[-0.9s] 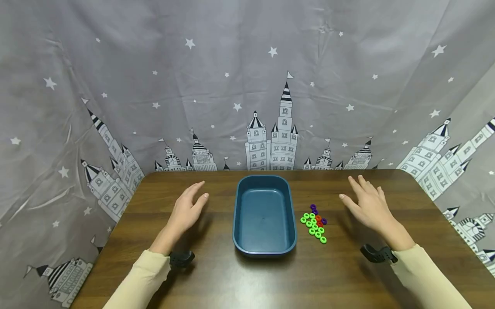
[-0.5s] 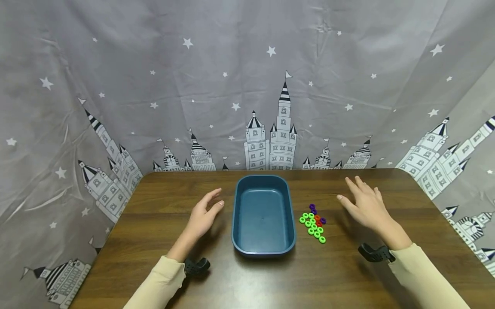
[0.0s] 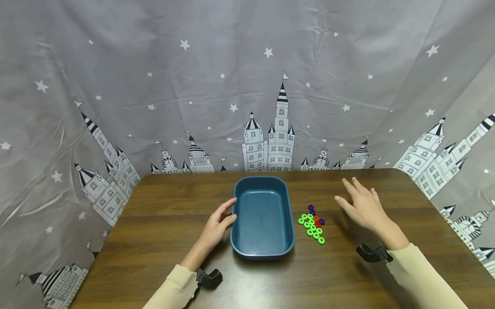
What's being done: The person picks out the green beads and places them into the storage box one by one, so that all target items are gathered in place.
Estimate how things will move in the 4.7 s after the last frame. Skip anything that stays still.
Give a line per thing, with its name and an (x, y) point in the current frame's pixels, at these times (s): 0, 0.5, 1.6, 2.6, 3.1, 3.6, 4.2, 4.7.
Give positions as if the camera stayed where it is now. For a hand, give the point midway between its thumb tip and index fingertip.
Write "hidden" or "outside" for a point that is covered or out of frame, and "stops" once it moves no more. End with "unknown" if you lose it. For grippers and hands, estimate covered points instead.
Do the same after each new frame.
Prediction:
right hand: (330, 188) (331, 189) (325, 200) (312, 227) (310, 230) stops

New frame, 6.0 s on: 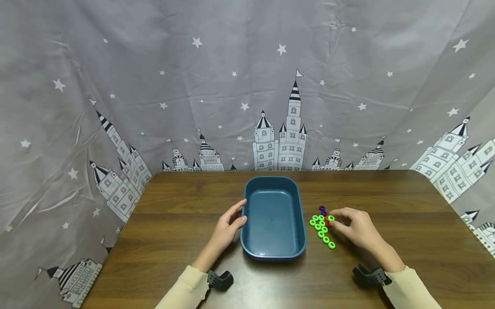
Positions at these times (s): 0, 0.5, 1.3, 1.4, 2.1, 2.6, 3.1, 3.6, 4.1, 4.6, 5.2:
green ring bead: (331, 218) (318, 205) (290, 207) (287, 209) (268, 219) (260, 225) (265, 231) (264, 234) stops
right hand: (320, 218) (309, 206) (279, 207) (277, 209) (257, 220) (249, 226) (255, 233) (255, 236) (255, 237) (252, 228) (256, 219)

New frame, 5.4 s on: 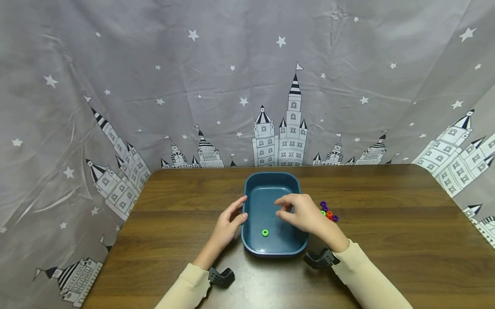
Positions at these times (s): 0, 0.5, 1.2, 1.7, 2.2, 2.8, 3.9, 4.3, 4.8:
right hand: (266, 209) (293, 205) (315, 206) (315, 208) (316, 210) (315, 209) (314, 212) stops

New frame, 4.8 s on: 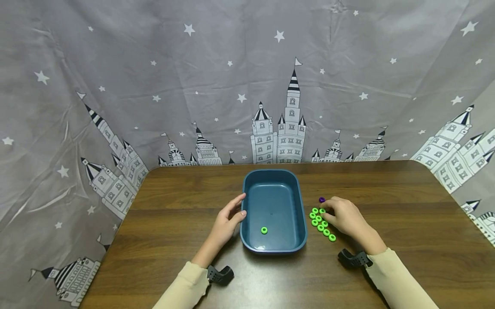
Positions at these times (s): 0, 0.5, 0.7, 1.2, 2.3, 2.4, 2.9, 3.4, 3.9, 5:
green ring bead: (322, 210) (323, 207) (321, 202) (310, 194) (276, 205) (274, 207) (267, 212) (264, 216) (267, 219) (271, 225)
right hand: (312, 210) (312, 208) (310, 203) (299, 194) (265, 206) (263, 208) (256, 213) (253, 218) (255, 220) (258, 226)

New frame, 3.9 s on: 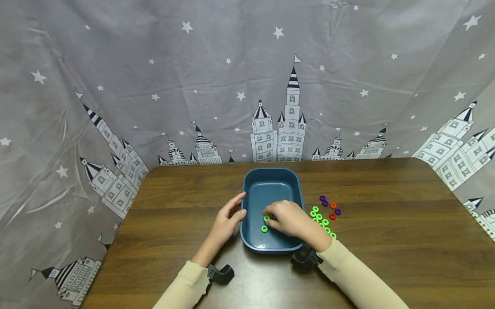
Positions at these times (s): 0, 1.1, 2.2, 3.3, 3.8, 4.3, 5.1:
right hand: (255, 219) (258, 225) (255, 220) (298, 200) (312, 204) (310, 206) (306, 208)

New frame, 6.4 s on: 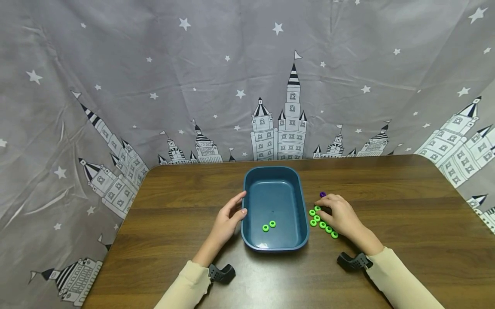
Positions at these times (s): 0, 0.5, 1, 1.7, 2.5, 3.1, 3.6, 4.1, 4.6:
green ring bead: (317, 209) (317, 208) (318, 205) (316, 196) (291, 195) (277, 203) (273, 207) (269, 207) (273, 212)
right hand: (307, 207) (307, 208) (307, 205) (305, 196) (281, 195) (267, 203) (261, 207) (258, 208) (262, 214)

